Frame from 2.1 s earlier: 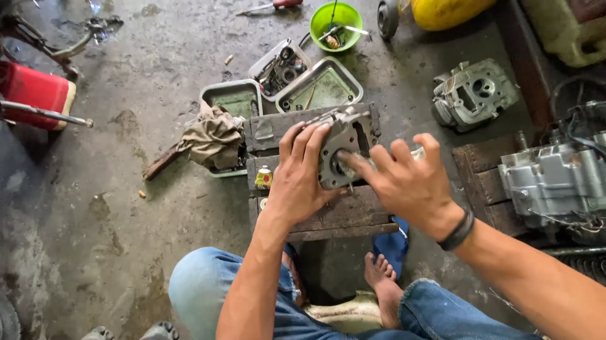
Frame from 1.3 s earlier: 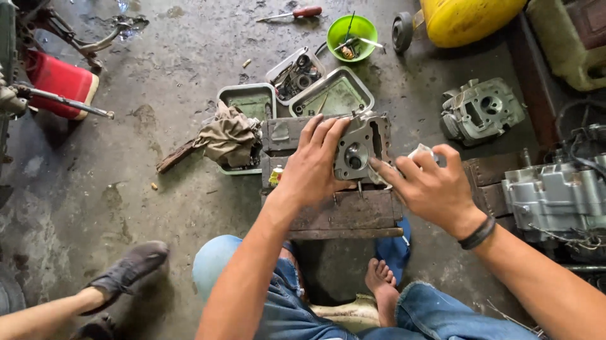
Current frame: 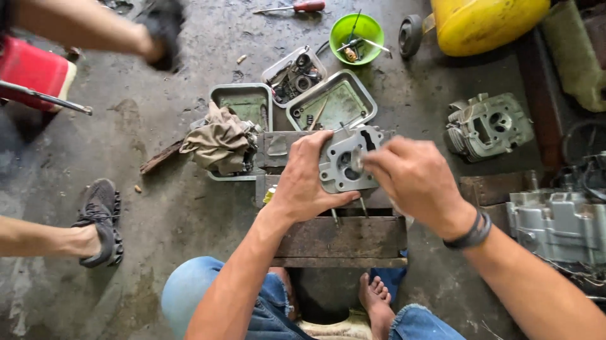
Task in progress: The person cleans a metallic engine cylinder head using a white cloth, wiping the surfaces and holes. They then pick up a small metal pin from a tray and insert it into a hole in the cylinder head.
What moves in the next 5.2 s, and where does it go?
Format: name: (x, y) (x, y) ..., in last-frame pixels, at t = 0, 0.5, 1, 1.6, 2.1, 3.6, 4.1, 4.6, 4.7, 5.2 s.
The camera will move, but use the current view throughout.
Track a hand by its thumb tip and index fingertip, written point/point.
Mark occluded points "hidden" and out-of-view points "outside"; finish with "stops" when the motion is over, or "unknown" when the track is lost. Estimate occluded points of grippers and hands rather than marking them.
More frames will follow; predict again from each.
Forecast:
gray metal cylinder head: (348, 159) (352, 162) (358, 169) (355, 179) (350, 175) (349, 175) (352, 176) stops
white cloth: (365, 159) (388, 191) (404, 168) (414, 174) (403, 167) hidden hidden (350, 181) (349, 182) (349, 190)
left hand: (357, 197)/(332, 131) (359, 198)/(337, 130) (361, 210)/(341, 145) (360, 215)/(338, 164) (355, 214)/(333, 155) (357, 211)/(332, 153) (355, 212)/(334, 154) (358, 213)/(338, 155) stops
right hand: (369, 165)/(367, 162) (371, 162)/(368, 157) (373, 194)/(368, 191) (351, 200)/(353, 195) (354, 204)/(357, 200) (343, 193)/(343, 193) (348, 190)/(344, 190) (351, 186)/(350, 180) (348, 197)/(346, 194) (349, 197)/(349, 194)

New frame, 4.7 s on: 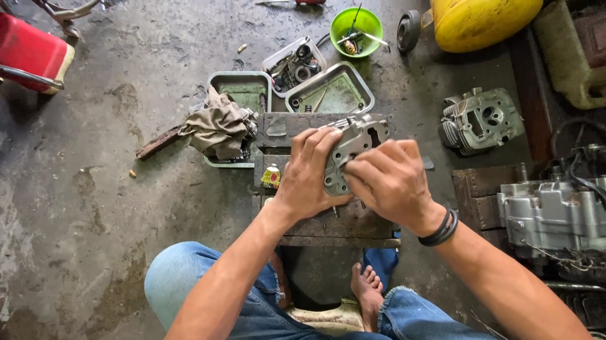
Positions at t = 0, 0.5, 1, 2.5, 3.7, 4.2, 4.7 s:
gray metal cylinder head: (354, 153) (354, 153) (353, 154) (352, 156) (363, 157) (366, 161) (363, 157)
white cloth: (349, 156) (348, 164) (362, 174) (363, 181) hidden hidden (410, 168)
left hand: (355, 191)/(340, 131) (354, 190)/(341, 132) (353, 195)/(341, 131) (353, 194)/(336, 133) (361, 195)/(356, 136) (363, 197)/(363, 140) (362, 193)/(352, 132)
right hand: (347, 171)/(345, 167) (348, 171)/(348, 168) (349, 163)/(354, 161) (345, 171)/(350, 171) (366, 172)/(376, 178) (379, 186)/(384, 181) (382, 206)/(387, 204)

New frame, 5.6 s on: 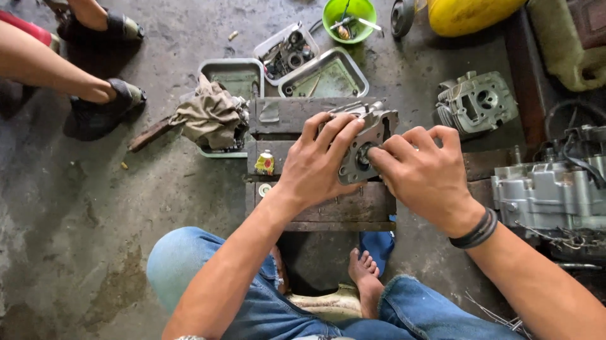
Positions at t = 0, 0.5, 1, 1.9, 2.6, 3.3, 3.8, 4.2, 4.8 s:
white cloth: hidden hidden (377, 191) (376, 194) (378, 200) (380, 182) (384, 177) (381, 183) (378, 193)
left hand: (357, 182)/(362, 119) (355, 184)/(363, 126) (360, 183)/(369, 131) (363, 184)/(372, 138) (356, 194)/(367, 138) (363, 183)/(364, 121) (357, 179)/(365, 111) (354, 180)/(366, 114) (358, 179)/(377, 123)
right hand: (382, 152)/(378, 155) (379, 156)/(378, 162) (383, 162)/(380, 169) (382, 181)/(375, 178) (389, 167)/(382, 176) (377, 164)/(367, 155) (380, 147)/(372, 144) (378, 162)/(366, 147) (393, 172)/(366, 148)

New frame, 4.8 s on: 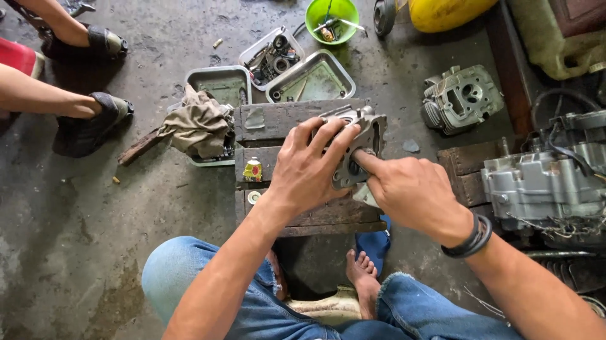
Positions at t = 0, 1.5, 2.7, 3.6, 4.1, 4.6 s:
gray metal cylinder head: (352, 147) (343, 155) (325, 172) (329, 176) (330, 174) (329, 170)
white cloth: (365, 195) (398, 211) (318, 224) (336, 226) (318, 224) (316, 219)
left hand: (345, 182)/(358, 126) (343, 198)/(330, 125) (313, 168)/(298, 142) (317, 164)/(307, 142) stops
right hand: (378, 173)/(351, 150) (406, 170)/(400, 121) (335, 197)/(341, 186) (352, 213)/(332, 191) (323, 225)/(305, 194) (326, 218)/(315, 186)

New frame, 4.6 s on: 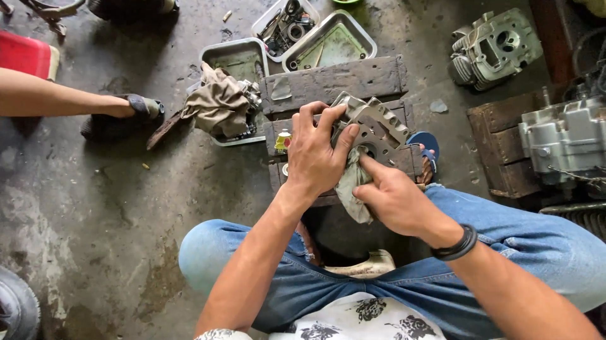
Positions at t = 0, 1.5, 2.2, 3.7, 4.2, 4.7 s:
gray metal cylinder head: (367, 135) (373, 140) (368, 132) (357, 118) stops
white cloth: (352, 187) (386, 207) (384, 198) (378, 134) (380, 134) (388, 132)
left hand: (356, 128)/(343, 111) (361, 130)/(352, 112) (351, 115)/(344, 100) (349, 85)/(348, 67) (346, 83)/(352, 67) (340, 81)/(352, 72)
right hand: (363, 185)/(349, 154) (391, 167)/(386, 173) (413, 180)/(411, 176) (374, 116)/(378, 117) (359, 100)/(368, 99) (367, 113)/(380, 101)

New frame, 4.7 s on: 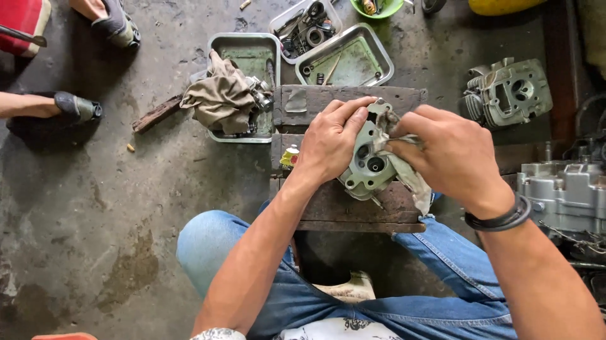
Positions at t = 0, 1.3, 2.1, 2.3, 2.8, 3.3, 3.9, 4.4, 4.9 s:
white cloth: (402, 170) (397, 170) (390, 170) (394, 172) (399, 177) (394, 174) (396, 177) stops
left hand: (364, 109)/(376, 99) (368, 111)/(379, 98) (370, 112)/(379, 99) (370, 112)/(377, 98) (373, 110)/(378, 97) (371, 112)/(378, 99) stops
right hand: (384, 146)/(399, 136) (374, 146)/(392, 136) (365, 141)/(390, 142) (365, 148)/(391, 139) (386, 151)/(403, 139) (393, 158)/(399, 146) (387, 148)/(395, 139) (368, 162)/(397, 136) (377, 155)/(401, 129)

